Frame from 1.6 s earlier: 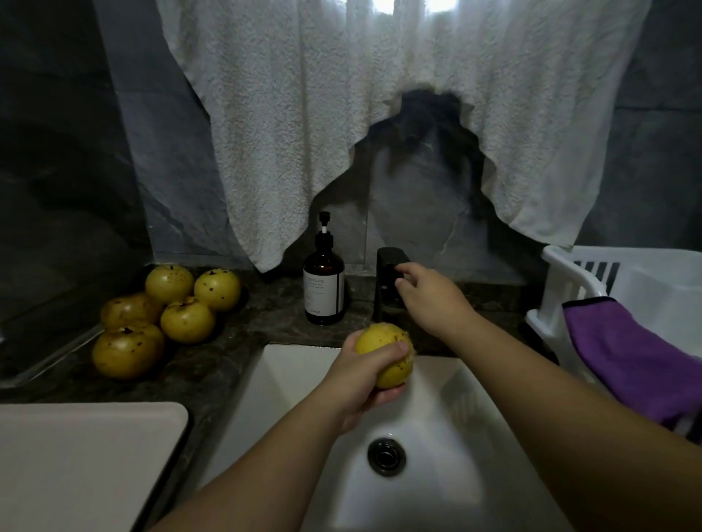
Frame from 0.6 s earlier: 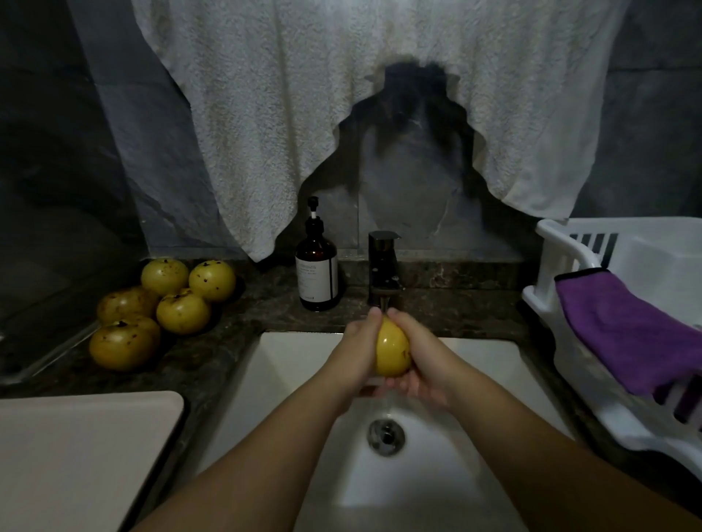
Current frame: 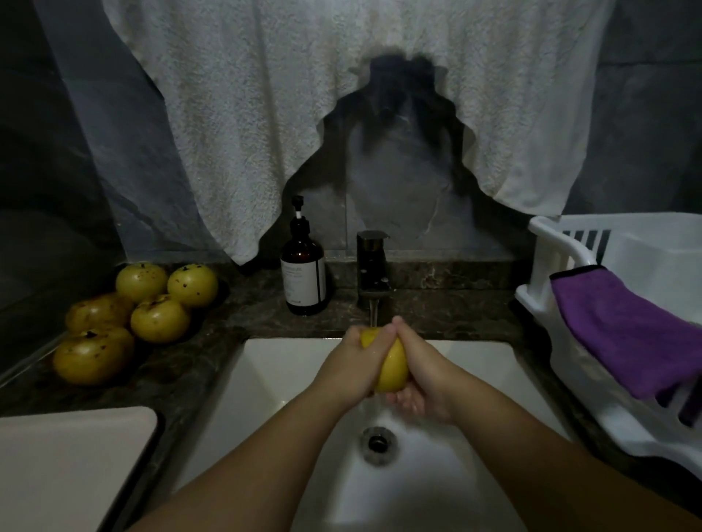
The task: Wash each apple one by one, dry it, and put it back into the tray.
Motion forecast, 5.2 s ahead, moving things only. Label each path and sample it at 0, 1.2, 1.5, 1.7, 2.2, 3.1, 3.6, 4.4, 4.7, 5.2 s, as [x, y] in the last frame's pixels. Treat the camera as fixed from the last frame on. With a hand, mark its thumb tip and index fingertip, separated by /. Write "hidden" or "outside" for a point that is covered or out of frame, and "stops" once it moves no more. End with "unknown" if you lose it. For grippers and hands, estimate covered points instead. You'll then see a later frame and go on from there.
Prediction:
yellow apple: [384, 360] [381, 354] [379, 350] [379, 354] [374, 353] [362, 354] [363, 353] [364, 349] [360, 347] [365, 342]
left hand: [389, 318]/[375, 332] [380, 308]/[383, 337] [371, 306]/[378, 333] [374, 311]/[372, 331] [372, 315]/[370, 330] [361, 313]/[372, 344] [355, 310]/[361, 339] [358, 309]/[363, 329] [353, 309]/[361, 332] [356, 320]/[381, 354]
right hand: [390, 320]/[375, 357] [380, 320]/[378, 336] [378, 321]/[380, 325] [385, 314]/[382, 329] [382, 315]/[375, 335] [361, 314]/[359, 320] [363, 312]/[360, 326] [363, 309]/[367, 319] [362, 309]/[361, 320] [344, 370]/[369, 319]

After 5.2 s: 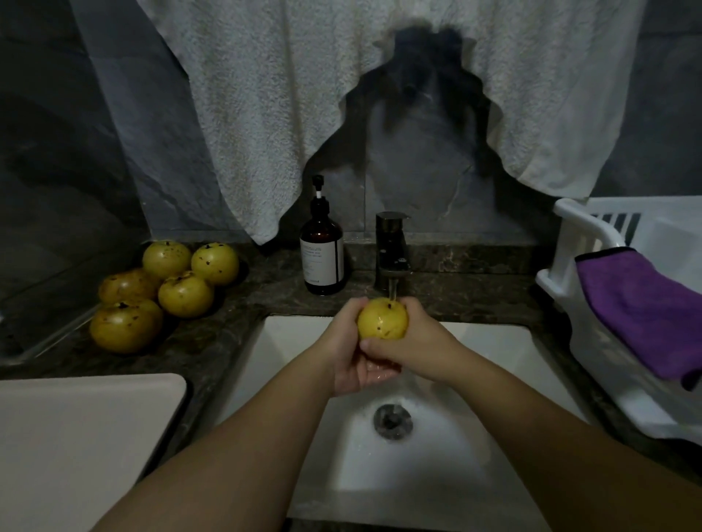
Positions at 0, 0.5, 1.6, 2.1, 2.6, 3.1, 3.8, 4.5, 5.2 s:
yellow apple: [383, 321] [386, 334] [396, 329] [391, 329] [393, 329] [391, 331] [392, 332] [403, 325] [385, 328]
left hand: [374, 299]/[398, 334] [384, 304]/[395, 323] [390, 296]/[411, 337] [379, 294]/[399, 330] [385, 293]/[399, 323] [392, 302]/[382, 308] [388, 291]/[387, 304] [380, 293]/[392, 303] [383, 288]/[392, 313]
right hand: [362, 346]/[386, 299] [381, 344]/[381, 294] [387, 304]/[391, 303] [392, 304]/[386, 303] [391, 303]/[388, 303] [391, 293]/[390, 317] [394, 292]/[393, 302] [413, 292]/[405, 311] [375, 309]/[378, 292]

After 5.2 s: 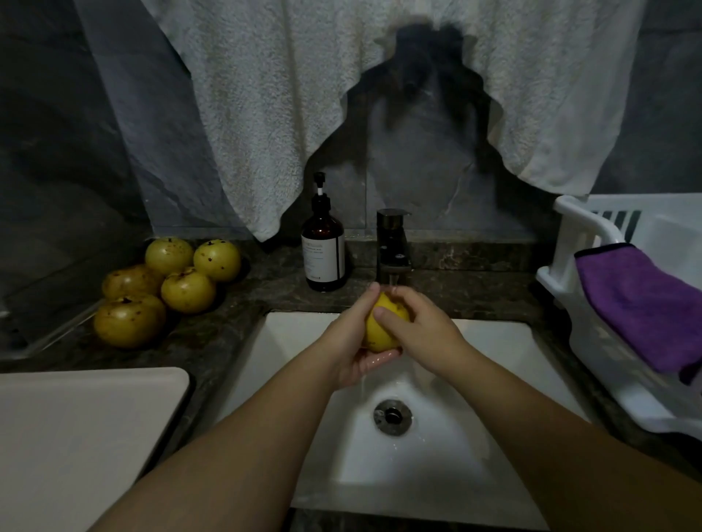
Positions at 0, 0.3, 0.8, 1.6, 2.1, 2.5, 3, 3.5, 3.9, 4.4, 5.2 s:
yellow apple: [386, 324] [365, 319] [349, 313] [346, 310] [422, 331] [445, 320] [402, 325] [398, 312] [395, 315] [388, 311] [416, 351]
left hand: [384, 284]/[393, 309] [361, 282]/[372, 310] [338, 277]/[344, 298] [331, 276]/[340, 296] [399, 295]/[409, 303] [412, 281]/[422, 306] [392, 281]/[398, 312] [402, 284]/[384, 285] [418, 326]/[385, 285] [410, 328]/[378, 287] [432, 358]/[392, 307]
right hand: [376, 305]/[379, 289] [372, 282]/[375, 298] [374, 274]/[370, 284] [380, 293]/[377, 303] [415, 292]/[420, 303] [446, 285]/[453, 292] [408, 290]/[406, 296] [376, 325]/[397, 283] [413, 296]/[383, 328] [393, 238]/[398, 216] [425, 395]/[411, 311]

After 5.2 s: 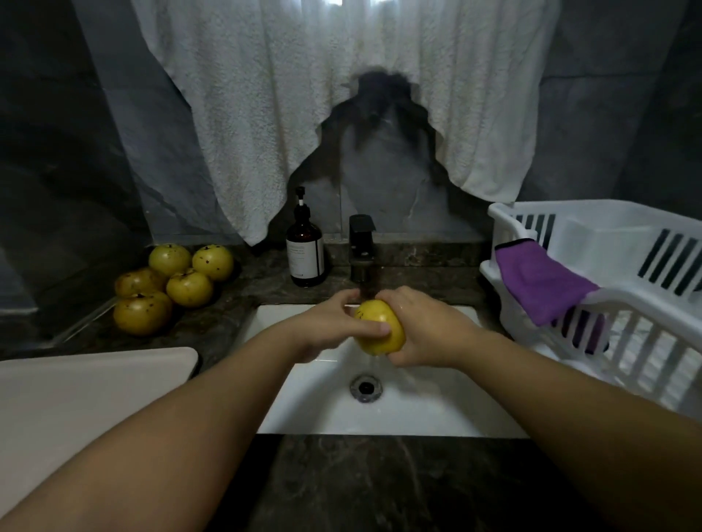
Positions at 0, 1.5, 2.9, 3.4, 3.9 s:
yellow apple: [378, 327] [391, 307] [388, 284] [367, 300] [371, 294]
purple cloth: [542, 282] [542, 282] [432, 302] [373, 292] [384, 294]
left hand: [388, 329]/[361, 295] [407, 330]/[387, 274] [391, 286]/[384, 264] [362, 280]/[384, 278] [356, 272]/[385, 274]
right hand: [386, 359]/[375, 296] [465, 336]/[424, 304] [423, 261]/[413, 264] [368, 286]/[362, 262] [381, 267]/[380, 247]

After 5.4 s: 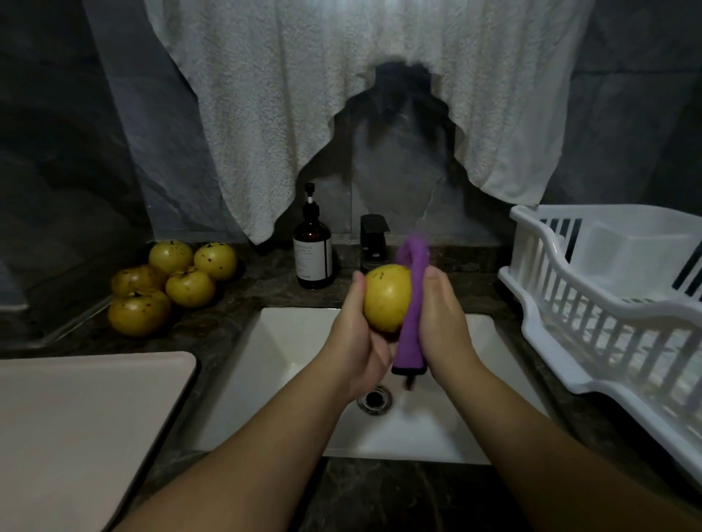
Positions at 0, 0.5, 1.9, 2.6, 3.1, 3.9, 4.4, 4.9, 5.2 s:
yellow apple: [391, 297] [400, 316] [368, 293] [402, 324] [400, 319] [395, 303] [417, 251] [498, 233] [521, 258]
purple cloth: [412, 307] [409, 306] [392, 320] [426, 322] [418, 314] [421, 309] [454, 260] [610, 179] [623, 259]
left hand: [370, 270]/[404, 287] [397, 282]/[415, 290] [377, 275]/[379, 281] [404, 299]/[420, 315] [395, 283]/[414, 295] [389, 278]/[392, 283] [421, 225]/[414, 233] [493, 194]/[481, 213] [523, 220]/[505, 242]
right hand: [423, 265]/[405, 261] [417, 266]/[401, 259] [387, 291]/[394, 270] [418, 280]/[400, 287] [414, 272]/[395, 275] [422, 258]/[397, 263] [433, 209]/[430, 223] [638, 111]/[607, 135] [585, 222]/[573, 229]

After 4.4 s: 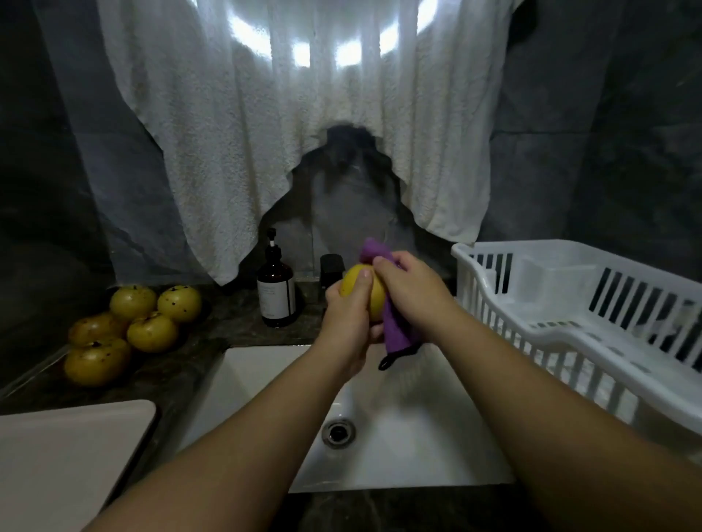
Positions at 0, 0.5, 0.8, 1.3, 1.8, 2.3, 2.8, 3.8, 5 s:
yellow apple: [364, 292] [431, 274] [452, 295] [440, 311] [344, 309] [95, 369] outside outside outside
purple cloth: [391, 302] [508, 231] [525, 296] [518, 325] [506, 311] hidden hidden hidden hidden
left hand: [366, 269]/[363, 275] [423, 243]/[417, 257] [448, 263]/[440, 280] [435, 279]/[428, 298] [324, 277]/[356, 302] [60, 364]/[82, 363] outside outside outside
right hand: [374, 256]/[375, 266] [526, 178]/[509, 193] [499, 263]/[493, 268] [506, 318]/[503, 330] [320, 326]/[339, 269] [54, 409]/[116, 318] outside outside outside

